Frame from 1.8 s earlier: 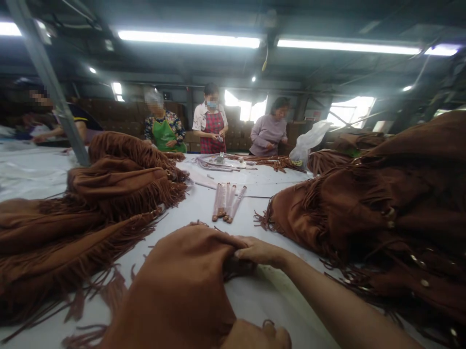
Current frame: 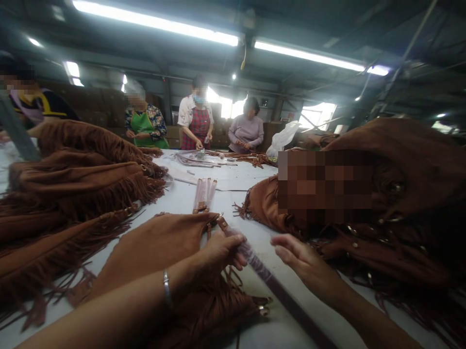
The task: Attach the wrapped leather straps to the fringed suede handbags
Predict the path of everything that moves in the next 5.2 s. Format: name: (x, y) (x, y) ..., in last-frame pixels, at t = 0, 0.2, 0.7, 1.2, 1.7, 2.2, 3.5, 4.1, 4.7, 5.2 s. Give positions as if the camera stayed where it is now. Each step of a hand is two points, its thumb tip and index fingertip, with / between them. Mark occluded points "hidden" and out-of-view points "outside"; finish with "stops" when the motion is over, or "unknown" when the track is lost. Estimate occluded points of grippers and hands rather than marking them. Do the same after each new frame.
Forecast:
brown fringed suede handbag: (164, 262) (164, 262) (166, 280) (165, 270) (164, 257) (162, 263) (160, 264) (155, 284) (156, 260) (154, 253)
plastic-wrapped leather strap: (277, 286) (290, 291) (311, 333) (311, 317) (282, 290) (285, 303) (277, 298) (288, 322) (285, 309) (258, 291)
left hand: (249, 235)/(246, 244) (258, 240)/(258, 246) (258, 307)/(256, 304) (255, 266)/(244, 262) (246, 261)/(235, 260) (244, 253)/(235, 257) (240, 254)/(233, 258) (240, 275)/(235, 259) (235, 270)/(224, 264) (229, 272)/(224, 267)
right hand: (274, 246)/(269, 243) (238, 228)/(235, 224) (258, 235)/(257, 244) (260, 243)/(255, 248) (247, 254)/(246, 254) (244, 256)/(246, 259) (243, 257)/(245, 259) (244, 250)/(250, 259) (250, 246)/(249, 254) (244, 258)/(236, 261)

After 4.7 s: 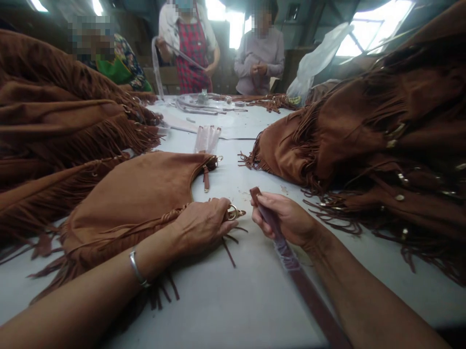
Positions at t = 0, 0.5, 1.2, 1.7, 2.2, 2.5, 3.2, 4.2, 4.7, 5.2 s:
plastic-wrapped leather strap: (299, 276) (277, 264) (302, 273) (303, 284) (300, 282) (297, 280) (290, 281) (293, 279) (301, 286) (308, 279)
left hand: (236, 221)/(225, 214) (229, 222)/(224, 218) (232, 218)/(221, 216) (230, 226)/(223, 223) (228, 218)/(222, 212) (227, 223)/(224, 218) (225, 227)/(220, 222) (232, 236)/(222, 226) (231, 241)/(221, 233) (249, 271)/(232, 246)
right hand: (256, 196)/(253, 206) (246, 209)/(238, 212) (240, 225)/(244, 240) (237, 235)/(245, 249) (235, 234)/(242, 249) (233, 233)/(241, 248) (231, 230)/(238, 245) (237, 223)/(246, 235) (240, 235)/(246, 240) (250, 247)/(254, 249)

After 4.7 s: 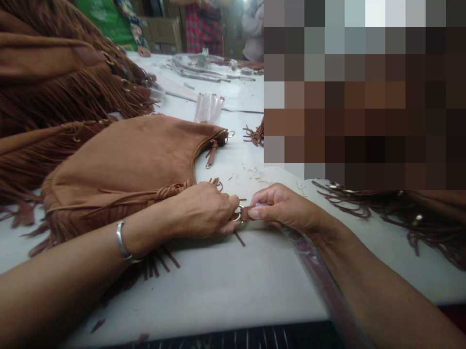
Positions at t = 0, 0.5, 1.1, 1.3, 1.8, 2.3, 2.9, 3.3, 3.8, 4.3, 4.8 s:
brown fringed suede handbag: (131, 170) (139, 179) (128, 178) (119, 182) (94, 199) (104, 187) (116, 186) (116, 186) (118, 189) (190, 137) (155, 164)
plastic-wrapped leather strap: (317, 269) (325, 263) (360, 243) (329, 184) (313, 156) (271, 199) (270, 232) (295, 243) (311, 236) (312, 240) (312, 244)
left hand: (236, 219)/(224, 211) (256, 250)/(237, 225) (246, 240)/(248, 226) (252, 233)/(241, 215) (240, 254)/(235, 239) (233, 262)/(228, 245) (291, 145)/(275, 154) (304, 161)/(283, 161) (237, 156)/(228, 151) (248, 138)/(236, 148) unknown
right hand: (248, 213)/(253, 218) (259, 227)/(262, 228) (283, 201)/(273, 178) (331, 237)/(311, 237) (282, 145)/(270, 158) (256, 200)/(261, 212) (248, 221)/(260, 231) (354, 118)/(300, 134) (273, 141)/(268, 156) (256, 172)/(261, 180) (262, 165)/(265, 175)

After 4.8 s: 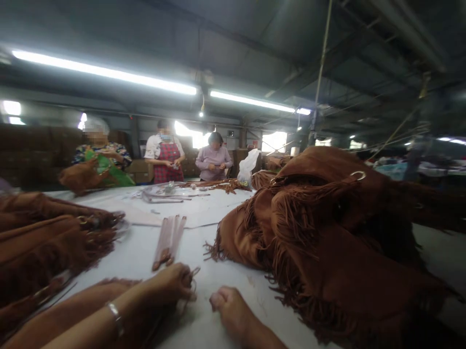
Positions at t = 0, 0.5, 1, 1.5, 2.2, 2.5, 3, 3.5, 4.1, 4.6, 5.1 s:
brown fringed suede handbag: (96, 345) outside outside outside outside outside (82, 341) (73, 339) outside outside outside
plastic-wrapped leather strap: outside outside outside outside outside outside (219, 292) (220, 295) outside outside outside
right hand: (213, 291)/(217, 303) (215, 280)/(216, 291) (200, 299)/(207, 303) (205, 291)/(210, 307) (205, 304)/(212, 315) (206, 303)/(211, 313) (209, 297)/(214, 308) (211, 294)/(217, 311) (217, 280)/(212, 307) (211, 290)/(212, 309) (206, 296)/(211, 309)

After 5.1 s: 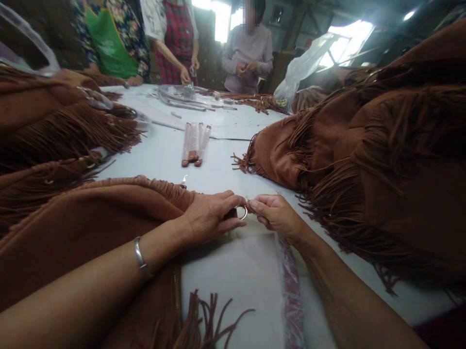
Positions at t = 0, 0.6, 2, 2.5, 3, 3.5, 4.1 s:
brown fringed suede handbag: (91, 257) (93, 256) (96, 253) (93, 253) (95, 256) (91, 257) (116, 327)
plastic-wrapped leather strap: (291, 281) (288, 281) (295, 292) (293, 286) (306, 295) (303, 292) (286, 288)
left hand: (243, 222)/(244, 207) (241, 222)/(243, 210) (243, 227)/(233, 219) (242, 232)/(241, 221) (245, 230)/(235, 222) (241, 225)/(236, 214) (247, 205)/(242, 187)
right hand: (248, 201)/(251, 212) (247, 202)/(251, 215) (246, 220)/(249, 231) (251, 216)/(256, 229) (247, 222)/(251, 235) (253, 210)/(253, 229) (263, 187)/(265, 200)

